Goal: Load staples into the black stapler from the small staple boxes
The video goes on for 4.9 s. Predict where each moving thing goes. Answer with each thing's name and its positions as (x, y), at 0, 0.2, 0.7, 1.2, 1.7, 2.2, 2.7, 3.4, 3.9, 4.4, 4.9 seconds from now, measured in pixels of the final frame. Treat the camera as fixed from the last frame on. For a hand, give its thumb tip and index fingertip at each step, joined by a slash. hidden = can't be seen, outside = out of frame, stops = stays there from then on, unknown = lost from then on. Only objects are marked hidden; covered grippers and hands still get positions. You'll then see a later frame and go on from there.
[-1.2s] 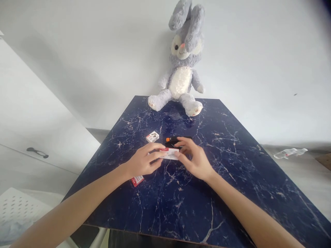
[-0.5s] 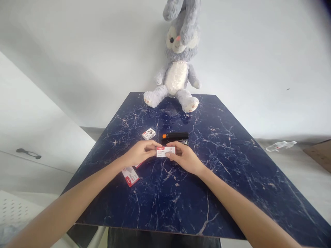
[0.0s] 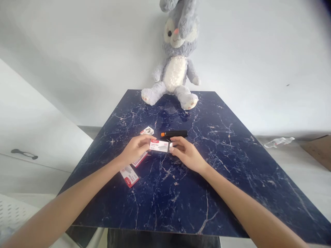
black stapler with orange button: (174, 134) (174, 134) (174, 134) (174, 134) (174, 134) (174, 134) (174, 134) (174, 136) (169, 139) stops
red and white staple box: (159, 146) (158, 145) (157, 143) (157, 143) (154, 137) (159, 140) (157, 145) (160, 159) stops
strip of silver staples: hidden hidden (172, 145) (170, 144) (171, 144) (173, 145) (167, 155) (190, 131) (188, 132) (185, 133) (184, 134)
left hand: (150, 145)/(156, 140) (150, 144)/(155, 139) (149, 141)/(153, 137) (151, 142)/(155, 137) (149, 139)/(151, 134) (152, 145)/(154, 137) (152, 155)/(157, 135) (157, 152)/(162, 139) (154, 146)/(157, 134) (152, 144)/(157, 135) (152, 144)/(157, 135)
right hand: (171, 148)/(170, 141) (173, 147)/(172, 143) (173, 150)/(169, 141) (174, 147)/(171, 145) (184, 139)/(181, 137) (174, 148)/(172, 144) (170, 157)/(166, 157) (193, 130)/(190, 133) (183, 136)/(180, 139) (187, 133)/(183, 136) (186, 134)/(182, 137)

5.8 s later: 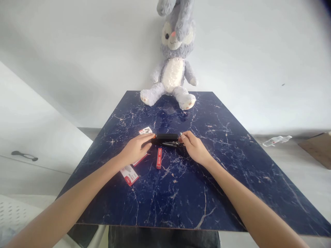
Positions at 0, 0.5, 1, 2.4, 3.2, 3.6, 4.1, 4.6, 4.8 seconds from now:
strip of silver staples: (182, 135) (182, 136) (185, 137) (180, 144) (181, 143) (181, 141) hidden hidden hidden
right hand: (183, 135)/(181, 138) (185, 135)/(183, 138) (188, 137)/(186, 139) (184, 143)/(182, 144) (185, 140)/(181, 141) (184, 140)/(181, 140) (182, 142)/(179, 142) stops

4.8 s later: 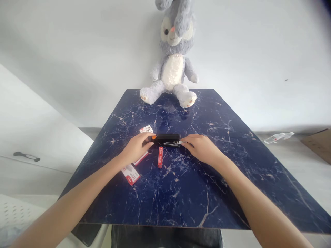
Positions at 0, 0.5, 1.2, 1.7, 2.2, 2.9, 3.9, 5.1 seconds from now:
black stapler with orange button: (166, 139) (166, 139) (166, 139) (166, 139) (166, 139) (165, 137) (178, 137) (185, 138)
red and white staple box: (160, 157) (160, 157) (160, 157) (160, 157) (160, 157) (160, 157) (168, 160) (173, 157)
red and white staple box: (141, 158) (141, 158) (141, 158) (141, 158) (141, 158) (141, 158) (157, 152) (171, 154)
red and white staple box: (131, 174) (131, 174) (131, 174) (131, 174) (131, 174) (131, 174) (131, 174) (162, 157)
left hand: (153, 143)/(155, 136) (153, 143)/(155, 136) (153, 143)/(155, 136) (153, 143)/(155, 136) (153, 143)/(155, 136) (154, 145)/(155, 134) (162, 159)/(164, 146) (165, 167)/(167, 150)
right hand: (184, 142)/(180, 143) (185, 138)/(180, 137) (183, 141)/(180, 143) (184, 140)/(179, 141) (183, 143)/(178, 142) (177, 151)/(178, 128) (172, 158)/(170, 159) (184, 144)/(183, 126)

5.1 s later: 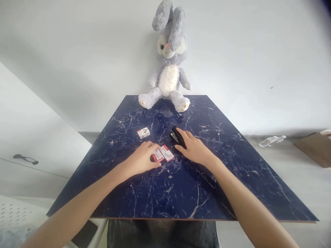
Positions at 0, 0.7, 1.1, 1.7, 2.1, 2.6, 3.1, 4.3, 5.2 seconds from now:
black stapler with orange button: (177, 138) (173, 139) (169, 141) (168, 142) (168, 142) (169, 143) (169, 144) (224, 130) (224, 130)
red and white staple box: (157, 156) (164, 152) (162, 146) (160, 146) (159, 146) (160, 149) (161, 148) (215, 133) (215, 133)
small white box with black print: (143, 132) (143, 132) (143, 132) (143, 132) (144, 132) (162, 137) (162, 136) (210, 126) (210, 126)
left hand: (160, 164)/(162, 149) (167, 162)/(168, 140) (166, 160)/(166, 132) (161, 158)/(163, 134) (145, 135)/(147, 126) (152, 144)/(162, 134) (159, 160)/(158, 131) (176, 130)/(171, 133) (165, 131)/(161, 138)
right hand: (177, 143)/(176, 127) (175, 148)/(173, 130) (171, 152)/(171, 132) (169, 153)/(169, 131) (168, 154)/(168, 132) (168, 153)/(168, 132) (168, 158)/(169, 131) (190, 136)/(192, 137) (169, 132)/(174, 138)

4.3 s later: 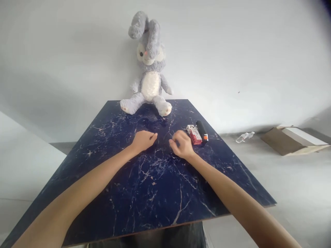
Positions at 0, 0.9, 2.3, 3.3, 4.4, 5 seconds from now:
black stapler with orange button: (202, 133) (202, 133) (202, 133) (202, 133) (167, 132) (109, 136)
red and white staple box: (195, 136) (195, 136) (195, 136) (195, 136) (160, 136) (96, 138)
small white box with black print: (191, 128) (191, 128) (191, 128) (191, 128) (159, 129) (108, 130)
left hand: (158, 135)/(155, 139) (149, 137)/(145, 144) (149, 137)/(145, 144) (149, 137)/(145, 144) (101, 144)/(94, 156) (95, 140)/(93, 135)
right hand: (171, 140)/(173, 141) (152, 138)/(157, 143) (153, 137)/(159, 142) (153, 137)/(159, 142) (165, 133)/(166, 134) (117, 131)/(119, 133)

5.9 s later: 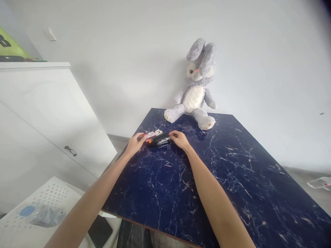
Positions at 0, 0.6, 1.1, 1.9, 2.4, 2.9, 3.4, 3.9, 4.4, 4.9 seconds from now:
red and white staple box: (149, 136) (147, 137) (146, 137) (163, 140) (170, 151) (173, 153) stops
strip of silver staples: hidden hidden (176, 130) (181, 145) (187, 149) (184, 152) (185, 153) hidden hidden hidden
left hand: (145, 137)/(145, 134) (140, 137)/(142, 136) (142, 136)/(141, 134) (157, 145)/(159, 137) (166, 149)/(166, 148) (167, 152)/(167, 150) (167, 151)/(166, 150) (168, 154)/(169, 154) (166, 151)/(166, 150) (169, 157)/(170, 152)
right hand: (171, 136)/(169, 135) (173, 139)/(169, 139) (178, 131)/(177, 129) (181, 141)/(181, 140) (189, 149)/(190, 146) (184, 151)/(185, 151) (185, 151)/(189, 153) (184, 152)/(186, 152) (184, 152)/(186, 150) (178, 158)/(176, 149)

